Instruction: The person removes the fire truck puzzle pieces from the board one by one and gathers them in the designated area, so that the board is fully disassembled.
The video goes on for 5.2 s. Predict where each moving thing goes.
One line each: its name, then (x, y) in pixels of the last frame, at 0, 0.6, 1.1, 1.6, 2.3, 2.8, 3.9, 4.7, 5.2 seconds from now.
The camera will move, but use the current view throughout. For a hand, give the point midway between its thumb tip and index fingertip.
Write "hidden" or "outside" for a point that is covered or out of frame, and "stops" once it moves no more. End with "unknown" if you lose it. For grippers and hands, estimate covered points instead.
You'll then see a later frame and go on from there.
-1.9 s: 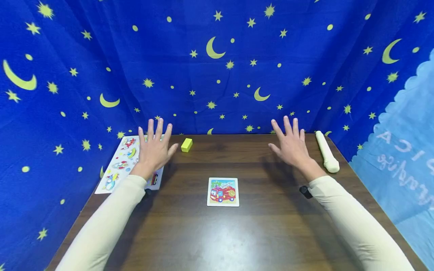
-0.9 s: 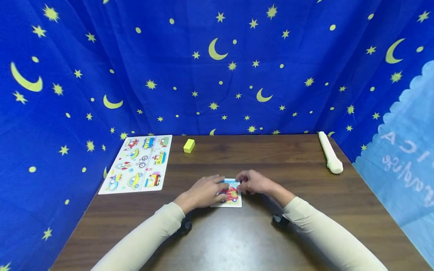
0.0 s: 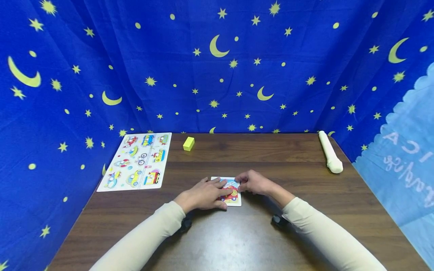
light blue corner puzzle piece: (233, 183) (233, 183) (232, 183) (232, 182) (233, 181) hidden (281, 164) stops

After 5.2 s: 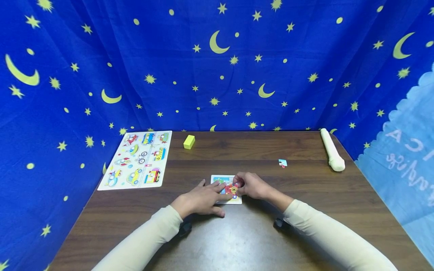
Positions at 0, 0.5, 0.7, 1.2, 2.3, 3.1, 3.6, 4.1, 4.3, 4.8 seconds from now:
red and yellow edge puzzle piece: (234, 189) (266, 155) (275, 154) (282, 167) (283, 171) stops
right hand: (234, 190) (266, 158) (276, 156) (284, 169) (246, 183) (235, 198) stops

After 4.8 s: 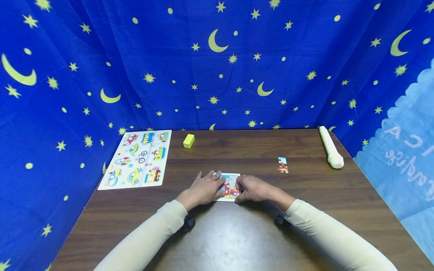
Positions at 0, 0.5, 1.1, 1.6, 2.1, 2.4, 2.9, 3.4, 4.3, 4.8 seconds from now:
corner puzzle piece with wheel: (234, 194) (236, 194) (287, 176) (285, 180) stops
blue and green edge puzzle piece: (227, 178) (227, 178) (227, 178) (227, 178) (227, 178) (227, 178) (226, 179) (226, 178) (266, 153) (270, 158)
right hand: (236, 197) (239, 196) (287, 178) (286, 177) (248, 171) (233, 178) (229, 182) (231, 181) (269, 158) (274, 160)

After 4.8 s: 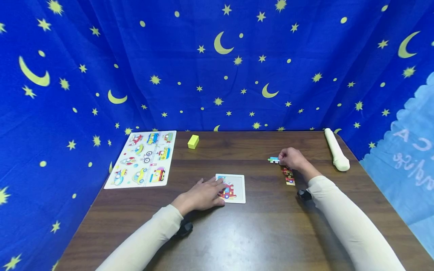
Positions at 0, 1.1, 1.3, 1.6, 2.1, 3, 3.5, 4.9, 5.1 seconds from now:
red center puzzle piece: (231, 187) (231, 187) (231, 187) (231, 187) (230, 188) (229, 187) (229, 186) (276, 168) (275, 169)
left hand: (224, 194) (223, 185) (225, 190) (226, 201) stops
right hand: (279, 162) (232, 187) (232, 189) (232, 189) (232, 189) (229, 189) (227, 187) (277, 166) (276, 165)

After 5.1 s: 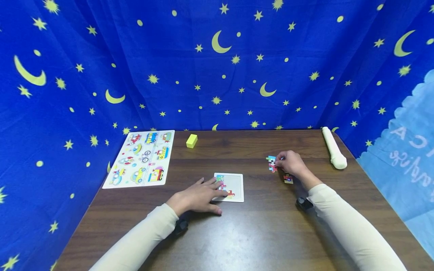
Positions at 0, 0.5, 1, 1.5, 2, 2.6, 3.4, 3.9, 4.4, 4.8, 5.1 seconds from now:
red edge puzzle piece with wheel: (229, 195) (229, 195) (229, 195) (227, 194) (226, 193) (227, 193) (274, 175) stops
left hand: (223, 203) (222, 202) (220, 189) (220, 184) (220, 184) unknown
right hand: (274, 163) (251, 170) (229, 192) (228, 197) (228, 197) (229, 196) (274, 177) (265, 169) (227, 180) stops

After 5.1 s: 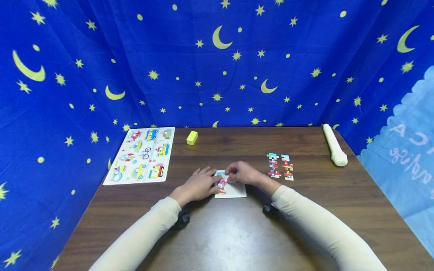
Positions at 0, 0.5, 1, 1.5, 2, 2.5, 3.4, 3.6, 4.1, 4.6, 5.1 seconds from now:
green corner puzzle piece: (221, 174) (220, 175) (220, 175) (220, 176) (220, 176) (220, 174) (261, 152) (263, 152) (259, 155) stops
left hand: (220, 184) (220, 195) stops
right hand: (225, 179) (223, 180) (223, 181) (224, 180) (223, 180) (224, 178) (264, 156) (265, 155) (263, 157) (244, 163) (225, 182)

